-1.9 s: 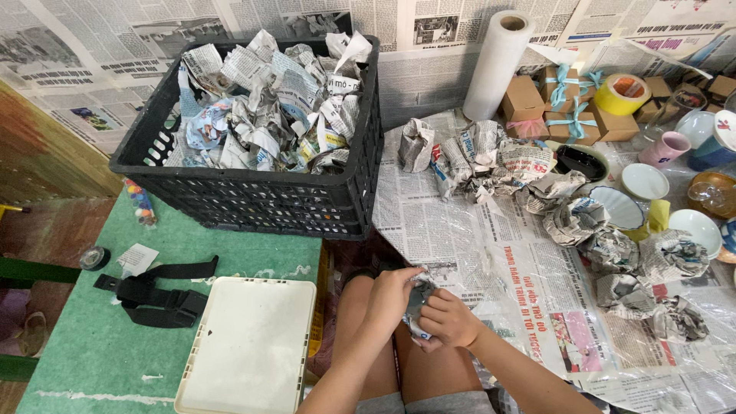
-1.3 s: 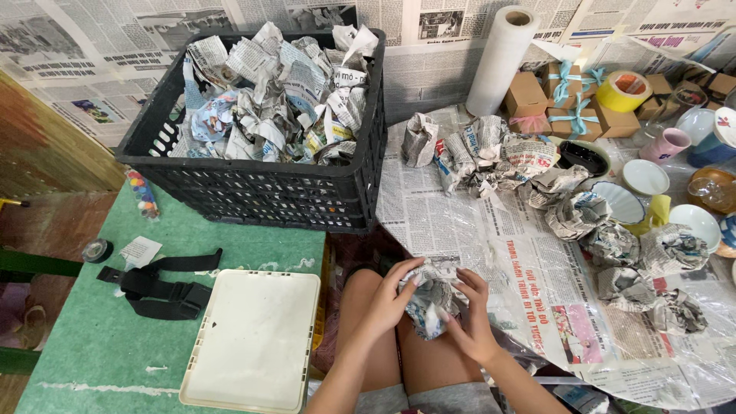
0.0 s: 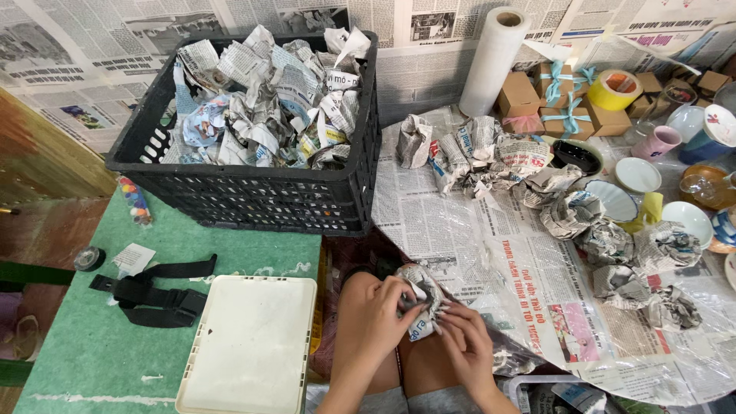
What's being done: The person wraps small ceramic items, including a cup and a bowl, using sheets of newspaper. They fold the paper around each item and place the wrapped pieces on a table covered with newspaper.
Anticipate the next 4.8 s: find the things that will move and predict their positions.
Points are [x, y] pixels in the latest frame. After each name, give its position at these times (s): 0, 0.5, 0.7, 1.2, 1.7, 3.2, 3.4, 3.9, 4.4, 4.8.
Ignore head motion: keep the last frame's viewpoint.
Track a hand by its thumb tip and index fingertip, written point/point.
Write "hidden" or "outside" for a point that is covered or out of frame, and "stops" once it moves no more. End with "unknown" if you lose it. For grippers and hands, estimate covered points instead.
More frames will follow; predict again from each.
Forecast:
small cup wrapped in newspaper: [419, 301] [419, 301] [420, 303] [422, 292] [433, 290] [430, 285] [477, 280] [573, 257] [563, 264] [562, 263]
left hand: [424, 307]/[412, 300] [414, 306]/[405, 293] [421, 333]/[415, 301] [419, 287]/[419, 276] [430, 284]/[436, 255] [431, 280]/[426, 251] [468, 271]/[468, 245] [533, 273]/[530, 265] [538, 259]/[539, 256] [549, 277]/[541, 257]
right hand: [441, 331]/[444, 314] [435, 320]/[430, 300] [433, 319]/[432, 308] [419, 315]/[422, 282] [423, 317]/[434, 283] [428, 305]/[437, 295] [481, 286]/[488, 281] [549, 258]/[559, 265] [593, 247]/[606, 244] [575, 184]/[576, 178]

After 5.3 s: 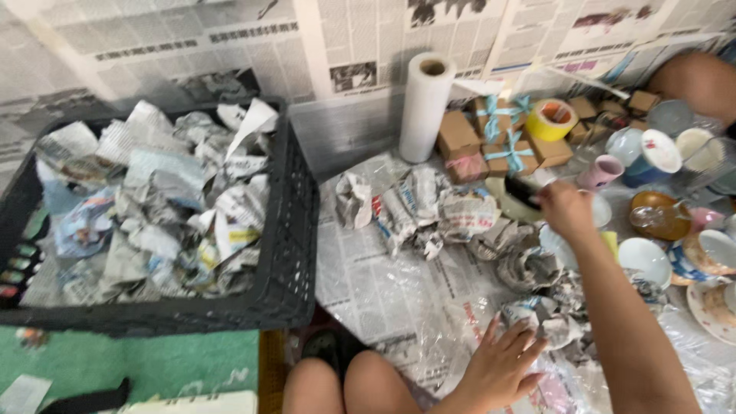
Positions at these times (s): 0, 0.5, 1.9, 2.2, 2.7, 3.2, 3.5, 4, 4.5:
small black ceramic dish: [524, 192] [408, 293] [408, 312] stops
newspaper sheet with red and blue lettering: hidden hidden [159, 231] [114, 213] [212, 192] [262, 249] [333, 321] [368, 362] [352, 358]
left hand: [543, 375]/[539, 336] [394, 299]/[379, 277] [156, 238]/[153, 232] [102, 225]/[100, 223] [194, 258]/[145, 215] [192, 312]/[210, 290] [273, 348]/[278, 323] [331, 367]/[326, 335] [291, 376]/[281, 367]
right hand: [536, 198]/[540, 196] [425, 329]/[426, 321] [259, 263]/[232, 229] [193, 245]/[216, 200] [250, 198]/[248, 190] [335, 275]/[333, 257] [402, 350]/[398, 338] [420, 377]/[413, 365] [408, 344]/[400, 339]

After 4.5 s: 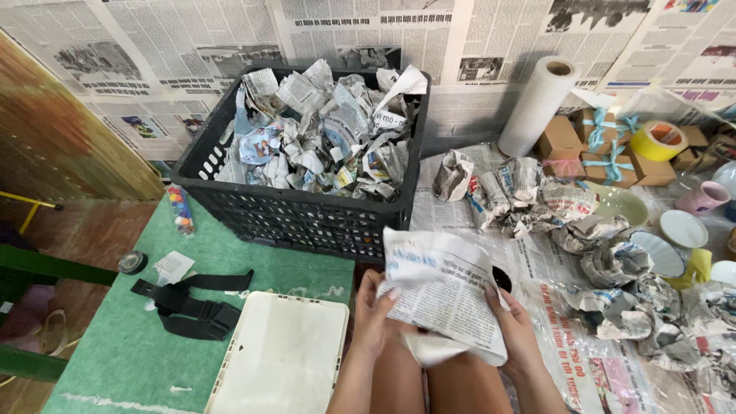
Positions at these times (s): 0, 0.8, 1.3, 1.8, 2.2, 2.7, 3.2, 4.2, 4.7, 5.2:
small black ceramic dish: [501, 279] [501, 279] [501, 279] [501, 279] [501, 279] [501, 279] [501, 279] [501, 279] [485, 280] [488, 278]
newspaper sheet with red and blue lettering: [444, 294] [452, 297] [430, 332] [419, 353] [430, 356] [426, 358] [419, 355] [432, 333] [420, 333] [422, 339]
left hand: [398, 291]/[387, 285] [392, 294]/[398, 290] [368, 271]/[373, 270] [391, 297]/[365, 283] [396, 343]/[385, 326] [393, 322]/[391, 327] [400, 397]/[395, 345] [410, 305]/[392, 289] [422, 359]/[449, 317] [460, 377]/[451, 321]
right hand: [492, 298]/[483, 294] [513, 286]/[506, 289] [475, 367]/[466, 356] [473, 360]/[464, 347] [462, 344]/[447, 309] [449, 361]/[444, 321] [437, 381]/[436, 323] [463, 395]/[447, 359] [494, 296]/[504, 280] [504, 292]/[507, 294]

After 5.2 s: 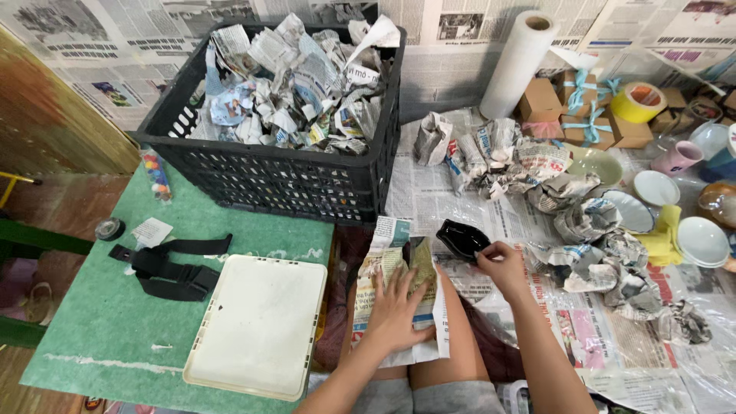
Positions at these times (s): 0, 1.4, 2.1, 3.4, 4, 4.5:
small black ceramic dish: [463, 240] [385, 330] [395, 335] [393, 347] [388, 344] [387, 327]
newspaper sheet with red and blue lettering: [397, 297] [383, 333] [384, 323] [387, 330] [391, 334] [392, 321]
left hand: [432, 330]/[425, 279] [367, 336]/[355, 306] [357, 325]/[359, 312] [367, 316]/[363, 293] [371, 313]/[360, 296] [378, 294]/[369, 289]
right hand: [478, 253]/[482, 255] [412, 324]/[411, 316] [406, 311]/[415, 270] [397, 319]/[378, 288] [413, 332]/[398, 318] [428, 317]/[406, 302]

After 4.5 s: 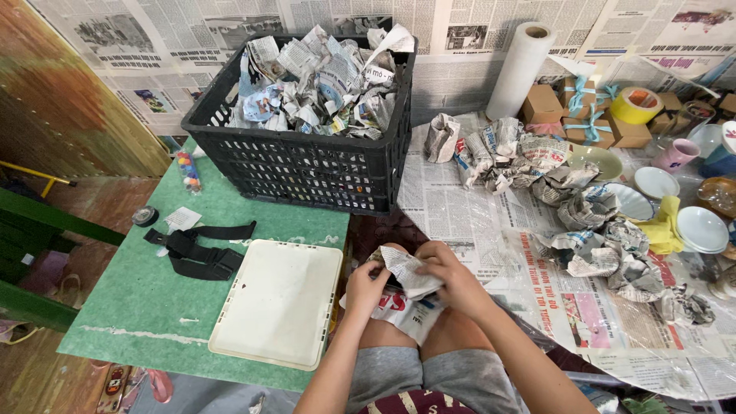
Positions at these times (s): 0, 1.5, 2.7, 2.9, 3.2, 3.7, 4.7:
newspaper sheet with red and blue lettering: [404, 290] [400, 281] [392, 279] [393, 278] [403, 282] [405, 273] [401, 271]
left hand: [391, 267]/[383, 265] [393, 290]/[386, 256] [352, 278]/[343, 262] [361, 274]/[362, 266] [384, 273]/[385, 259] [416, 318]/[416, 274] [408, 295]/[405, 290]
right hand: [437, 283]/[417, 269] [424, 307]/[419, 269] [415, 307]/[409, 277] [417, 327]/[407, 277] [427, 317]/[410, 290] [424, 287]/[421, 275] [418, 282]/[417, 276]

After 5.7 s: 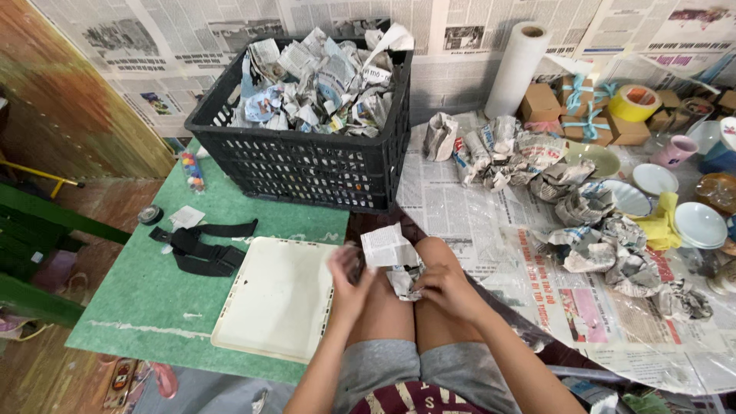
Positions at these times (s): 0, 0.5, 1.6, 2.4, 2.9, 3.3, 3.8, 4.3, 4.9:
newspaper sheet with red and blue lettering: [394, 262] [408, 266] [405, 270] [405, 271] [407, 271] [405, 265] [405, 266] [396, 267] [405, 268]
left hand: [375, 269]/[352, 249] [406, 244]/[402, 238] [400, 279]/[403, 268] [391, 280]/[397, 268] [400, 274]/[399, 270] [396, 268]/[396, 263] [399, 272]/[406, 253] [396, 268]/[377, 232] [394, 266]/[394, 242]
right hand: [420, 295]/[417, 290] [421, 294]/[418, 289] [413, 290]/[413, 275] [410, 285]/[408, 269] [413, 285]/[413, 277] [404, 298]/[407, 276] [410, 274]/[412, 270] [407, 290]/[403, 281] [408, 289]/[407, 280]

